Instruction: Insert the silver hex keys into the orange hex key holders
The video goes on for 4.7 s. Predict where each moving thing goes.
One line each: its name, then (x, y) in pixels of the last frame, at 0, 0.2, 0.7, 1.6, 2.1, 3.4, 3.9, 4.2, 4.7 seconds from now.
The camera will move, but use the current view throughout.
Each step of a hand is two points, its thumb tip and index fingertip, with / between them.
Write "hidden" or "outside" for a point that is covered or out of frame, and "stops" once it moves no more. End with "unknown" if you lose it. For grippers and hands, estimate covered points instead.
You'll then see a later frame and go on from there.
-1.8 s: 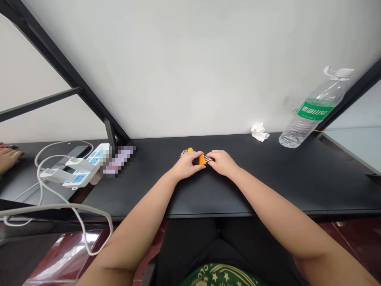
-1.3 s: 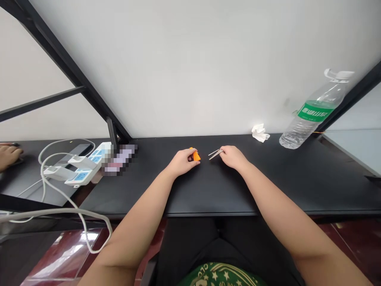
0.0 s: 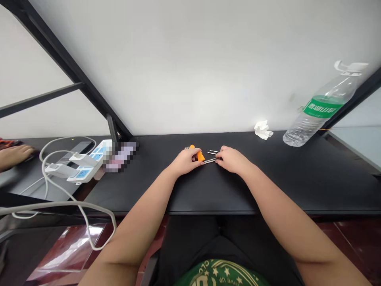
left hand: (203, 163)/(203, 155) (203, 164)/(203, 156) (203, 163)/(203, 154) (203, 163)/(203, 153) (203, 163)/(203, 154) (206, 165)/(208, 153) (210, 163)/(210, 152) (201, 158)/(200, 147) (201, 158)/(200, 148)
right hand: (217, 161)/(218, 163) (219, 159)/(220, 163) (219, 158)/(217, 159) (225, 152)/(221, 152) (219, 154)/(213, 154) (210, 155)/(208, 156) (211, 149)/(214, 154) (224, 147)/(224, 152) (226, 150)/(228, 153)

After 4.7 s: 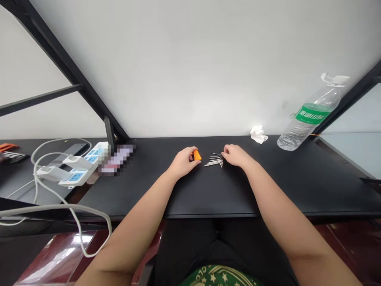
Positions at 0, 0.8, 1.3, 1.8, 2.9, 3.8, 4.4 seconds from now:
right hand: (223, 154)/(225, 156) (225, 154)/(220, 155) (230, 157)/(226, 157) (221, 160)/(216, 163) (214, 167)/(214, 168) (214, 155)/(209, 158) (211, 162)/(210, 163)

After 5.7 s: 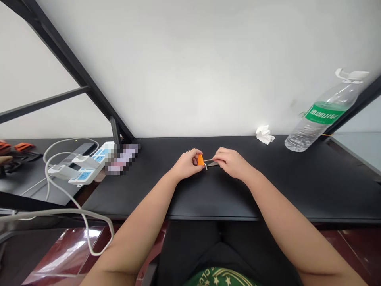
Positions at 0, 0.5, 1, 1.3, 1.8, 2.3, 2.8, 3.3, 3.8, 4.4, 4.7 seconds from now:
right hand: (218, 159)/(213, 164) (213, 163)/(207, 164) (221, 166)/(220, 169) (221, 166)/(221, 168) (219, 159)/(215, 163) (216, 161)/(211, 166) (206, 161)/(209, 162) (221, 163)/(219, 166) (221, 163)/(220, 165) (218, 162)/(214, 166) (218, 161)/(213, 165)

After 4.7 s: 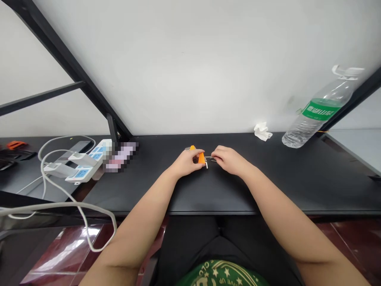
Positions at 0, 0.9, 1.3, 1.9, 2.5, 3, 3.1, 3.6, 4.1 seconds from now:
bunch of silver hex keys: (210, 158) (213, 159) (215, 160) (209, 157) (212, 157) (214, 157) (214, 158) (217, 157) (215, 162)
right hand: (216, 157)/(212, 161) (212, 159)/(208, 160) (223, 166)/(224, 166) (217, 158)/(214, 160) (210, 158)/(208, 159) (216, 154)/(218, 156) (220, 156)/(218, 157) (224, 160)/(223, 162) (221, 159)/(220, 160)

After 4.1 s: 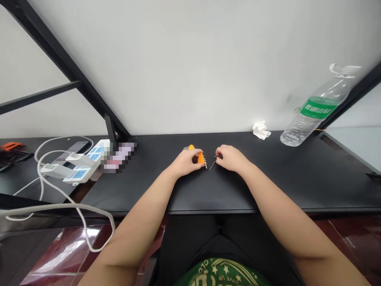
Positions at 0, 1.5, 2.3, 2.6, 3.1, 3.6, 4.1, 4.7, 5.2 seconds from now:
orange hex key holder: (201, 158) (202, 159) (204, 163) (207, 163) (201, 160) (202, 160) (203, 161) stops
left hand: (202, 165)/(204, 154) (203, 166)/(205, 154) (207, 170)/(209, 161) (210, 171)/(212, 159) (201, 166)/(205, 153) (204, 167)/(204, 156) (205, 168)/(206, 158) (210, 168)/(209, 159) (209, 167)/(210, 158)
right hand: (220, 158)/(218, 159) (215, 158)/(214, 161) (209, 158)/(210, 161) (206, 156)/(214, 155) (222, 161)/(223, 163) (216, 158)/(214, 160) (213, 155)/(210, 160) (205, 154)/(211, 157) (204, 159)/(209, 161)

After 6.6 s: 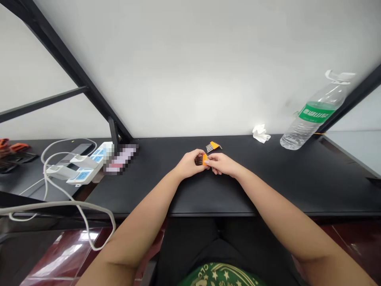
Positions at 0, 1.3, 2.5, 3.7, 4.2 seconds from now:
bunch of silver hex keys: (199, 160) (209, 156) (220, 161) stops
right hand: (203, 163)/(205, 166) (207, 149)/(214, 157) (229, 166)/(228, 164) (229, 166)/(227, 165) (227, 168)/(227, 171)

